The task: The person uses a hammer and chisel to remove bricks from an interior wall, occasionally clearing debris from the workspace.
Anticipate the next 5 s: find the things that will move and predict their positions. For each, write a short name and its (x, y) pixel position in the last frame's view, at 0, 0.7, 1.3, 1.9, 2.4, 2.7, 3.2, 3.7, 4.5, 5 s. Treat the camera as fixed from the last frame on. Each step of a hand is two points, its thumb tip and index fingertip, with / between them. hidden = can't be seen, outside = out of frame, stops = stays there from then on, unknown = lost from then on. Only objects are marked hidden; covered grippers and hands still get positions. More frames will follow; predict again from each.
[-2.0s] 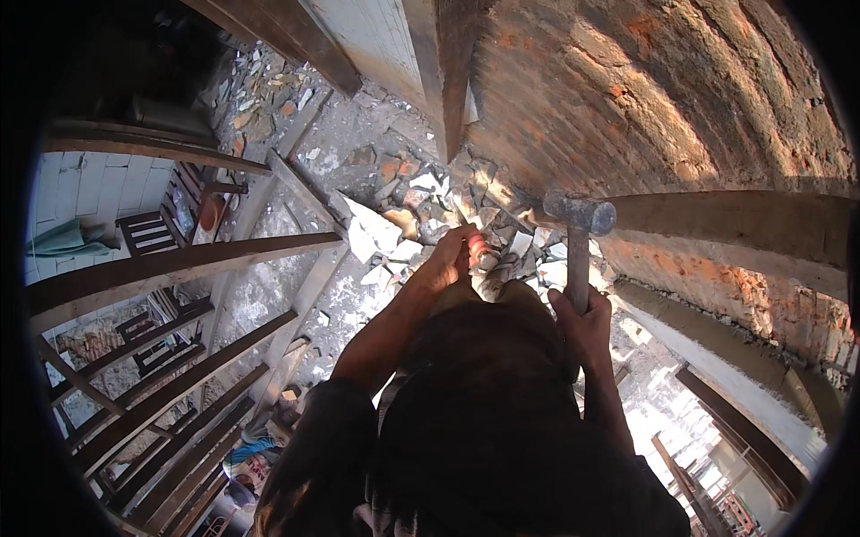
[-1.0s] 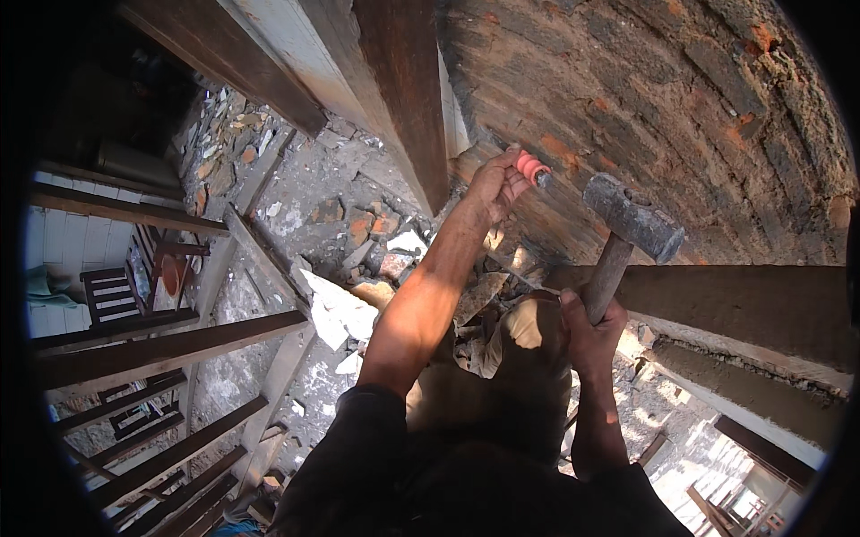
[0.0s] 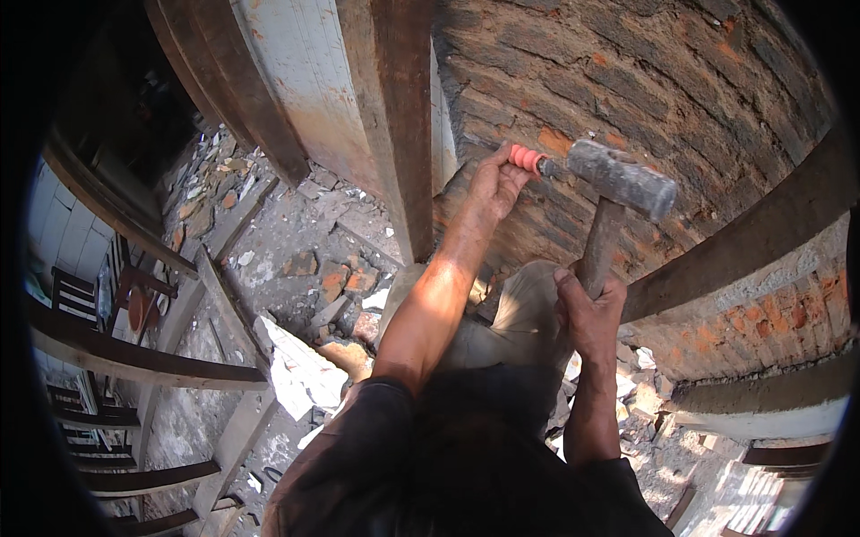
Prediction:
wooden-handled sledgehammer: (603, 235) (703, 238) (732, 238) (652, 206) (591, 218) (816, 333) (727, 239) (595, 224) (740, 257) (593, 230)
chisel with red ribbed grip: (512, 154) (511, 137) (514, 135) (510, 134) (517, 136) (522, 139) (513, 138) stops
left hand: (501, 139)/(517, 147) (503, 126)/(519, 130) (504, 121)/(519, 127) (500, 120)/(516, 126) (509, 128)/(524, 133) (514, 126)/(526, 133) (506, 127)/(520, 132) (505, 130)/(518, 136) (508, 126)/(519, 135) (505, 122)/(522, 130)
right hand: (562, 272)/(566, 283) (642, 241)/(638, 260) (658, 237)/(657, 253) (595, 240)/(599, 249) (559, 251)/(565, 259) (795, 264)/(777, 286) (664, 238)/(667, 249) (556, 257)/(563, 267) (674, 242)/(676, 251) (556, 259)/(562, 264)

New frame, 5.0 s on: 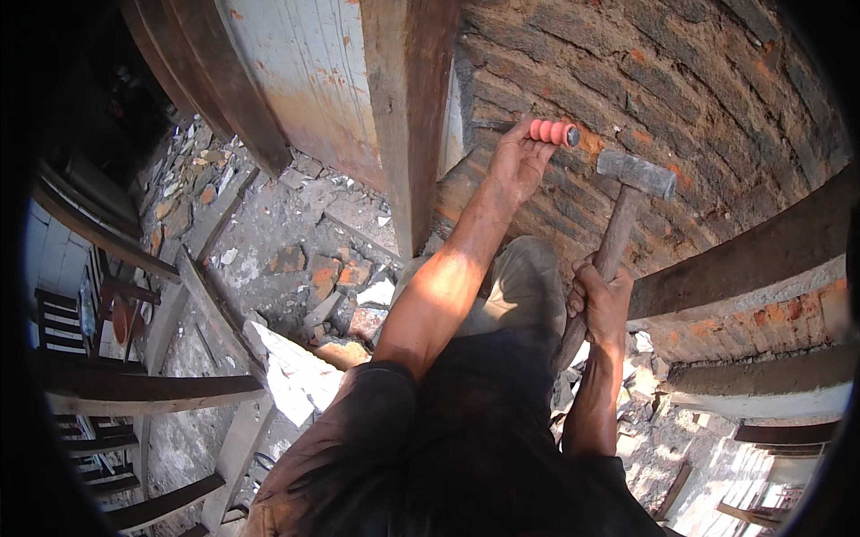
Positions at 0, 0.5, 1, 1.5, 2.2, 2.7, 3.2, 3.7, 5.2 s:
wooden-handled sledgehammer: (618, 231) (604, 213) (733, 287) (806, 325) (784, 337) (748, 255) (623, 224) (585, 229) (548, 301)
chisel with red ribbed grip: (529, 129) (535, 138) (535, 134) (533, 132) (530, 131) (527, 129) (524, 133) (525, 144) (526, 304)
left hand: (521, 110)/(539, 119) (524, 118)/(543, 129) (528, 120)/(540, 130) (527, 118)/(539, 127) (523, 115)/(537, 126) (517, 112)/(537, 122) (519, 118)/(531, 128) (521, 128)/(531, 137) (511, 178)/(457, 160)
right hand: (581, 260)/(586, 265) (565, 241)/(572, 246) (688, 241)/(687, 254) (782, 272)/(768, 287) (773, 279)/(758, 291) (699, 247)/(697, 257) (585, 257)/(592, 262) (551, 259)/(558, 264) (517, 324)/(519, 315)

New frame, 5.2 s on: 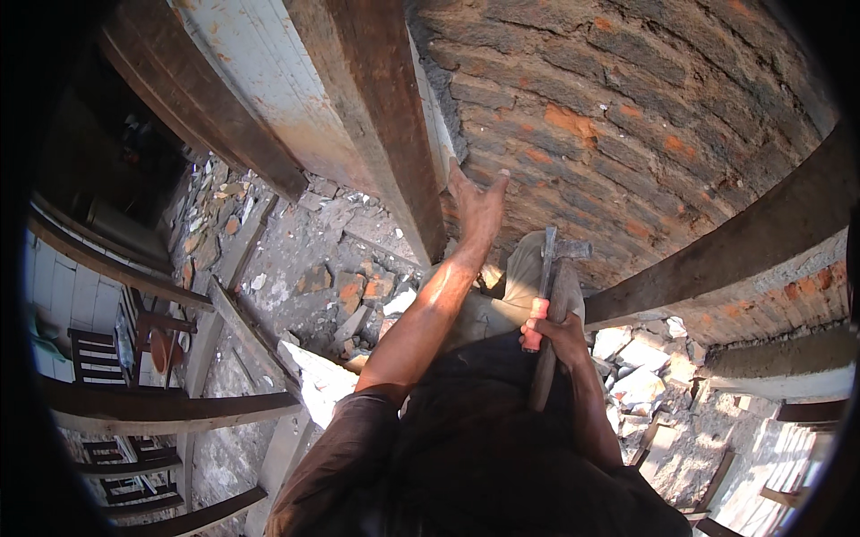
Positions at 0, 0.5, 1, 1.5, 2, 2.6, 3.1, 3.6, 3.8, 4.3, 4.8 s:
wooden-handled sledgehammer: (562, 295) (566, 298) (569, 297) (571, 296) (569, 296) (563, 295) (567, 295) (562, 293) (561, 294) (546, 291) (549, 247)
chisel with red ribbed grip: (540, 301) (547, 297) (549, 296) (553, 296) (551, 296) (545, 292) (548, 293) (546, 291) (542, 291) (528, 295) (496, 229)
slab of mortar with white tile: (445, 150) (440, 132) (438, 128) (440, 122) (441, 122) (451, 163) (467, 188) (347, 297) (343, 359) stops
left hand: (506, 175)/(453, 165) (472, 151)/(413, 143) (469, 149)/(414, 141) (466, 148)/(411, 139) (466, 153)/(420, 141) (469, 173)/(431, 162) (462, 222)/(446, 180) (336, 337)/(330, 301) (318, 370)/(310, 350) (448, 312)/(445, 294) (505, 241)/(518, 246)
right hand: (532, 323)/(535, 313) (539, 320)/(540, 312) (540, 319)/(542, 312) (543, 319)/(543, 312) (541, 319)/(542, 311) (537, 315)/(540, 307) (541, 313)/(542, 307) (539, 312)/(539, 307) (536, 315)/(537, 309) (522, 323)/(521, 313) (540, 286)/(542, 267)

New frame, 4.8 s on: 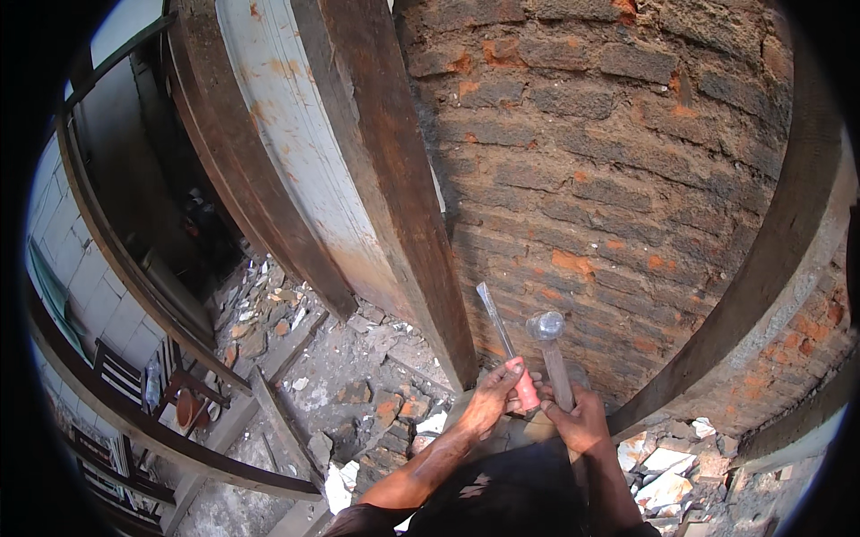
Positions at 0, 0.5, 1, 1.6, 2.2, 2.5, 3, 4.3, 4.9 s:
wooden-handled sledgehammer: (556, 369) (627, 368) (636, 375) (587, 295) (617, 293) (830, 361) (791, 301) (806, 323) (757, 281)
chisel with red ribbed grip: (512, 357) (504, 250) (494, 200) (490, 187) (493, 182) (498, 181) (482, 179) stops
left hand: (518, 366)/(531, 370) (504, 252)/(522, 244) (487, 193)/(507, 192) (485, 182)/(504, 181) (494, 176)/(506, 179) (496, 172)/(514, 172) (479, 169)/(498, 167) stops
right hand: (547, 402)/(551, 387) (585, 377)/(593, 377) (589, 383)/(602, 388) (548, 325)/(559, 339) (578, 321)/(588, 333) (827, 287)/(799, 323) (743, 256)/(734, 301) (784, 258)/(765, 309) (699, 269)/(696, 304)

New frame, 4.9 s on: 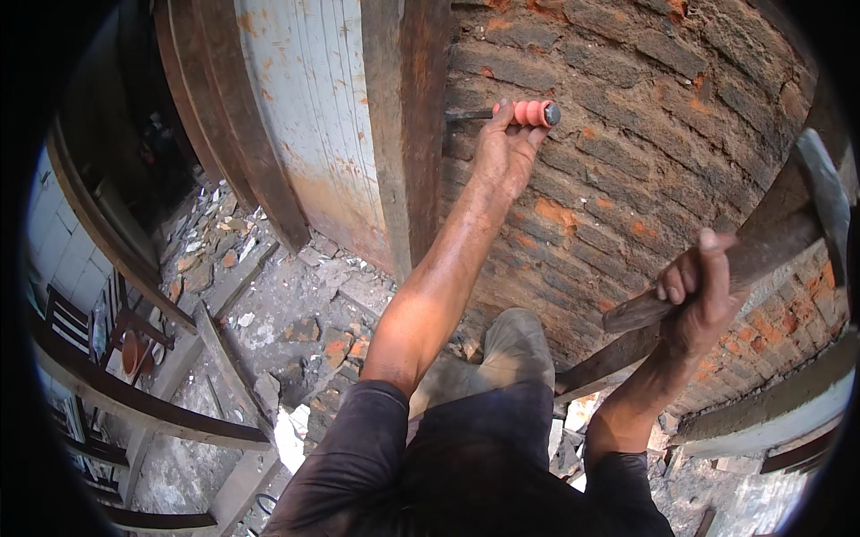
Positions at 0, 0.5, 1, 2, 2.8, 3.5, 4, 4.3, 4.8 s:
wooden-handled sledgehammer: (755, 255) (649, 222) (589, 213) (794, 272) (705, 226) (617, 312) (552, 348) (550, 344) (565, 349)
chisel with red ribbed grip: (501, 113) (511, 119) (508, 118) (502, 112) (512, 115) (498, 212) (491, 185) (474, 153) (490, 213)
left hand: (501, 102)/(520, 105) (507, 107)/(525, 111) (512, 97)/(530, 101) (502, 100)/(523, 102) (506, 104)/(526, 106) (502, 208)/(511, 207) (490, 178)/(499, 175) (464, 145)/(483, 146) (495, 205)/(504, 201)
right hand: (711, 234)/(702, 264) (606, 242)/(612, 259) (567, 231)/(573, 246) (824, 252)/(805, 292) (636, 218)/(631, 239) (563, 330)/(569, 341) (521, 375)/(530, 382) (520, 372)/(529, 379) (527, 368)/(538, 379)

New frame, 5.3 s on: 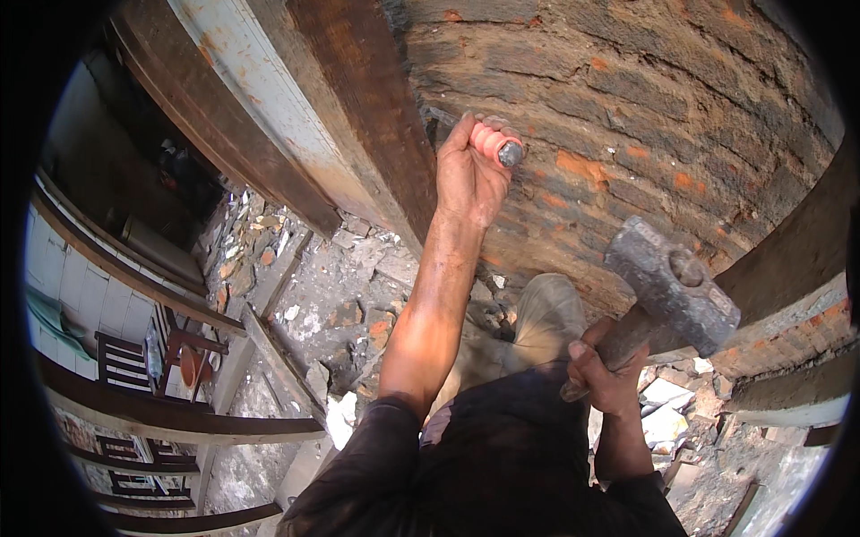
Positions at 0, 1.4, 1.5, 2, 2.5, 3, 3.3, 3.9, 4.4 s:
wooden-handled sledgehammer: (636, 326) (826, 367) (782, 340) (831, 364) (766, 264) (601, 224) (828, 381) (600, 264) (591, 325)
chisel with red ribbed grip: (474, 133) (492, 116) (493, 117) (486, 113) (479, 109) (490, 117) (485, 122) (497, 141) (530, 317)
left hand: (463, 115)/(478, 122) (481, 100)/(491, 118) (487, 96)/(498, 116) (473, 96)/(487, 108) (465, 93)/(482, 101) (470, 95)/(483, 109) (474, 103)/(490, 111) (487, 119)/(501, 128) (536, 287)/(534, 298)
right hand: (577, 347)/(590, 353) (816, 305)/(788, 325) (734, 258)/(710, 279) (810, 287)/(781, 315) (691, 260)/(684, 288) (558, 261)/(571, 266) (822, 321)/(796, 341) (563, 297)/(571, 305) (585, 352)/(591, 363)

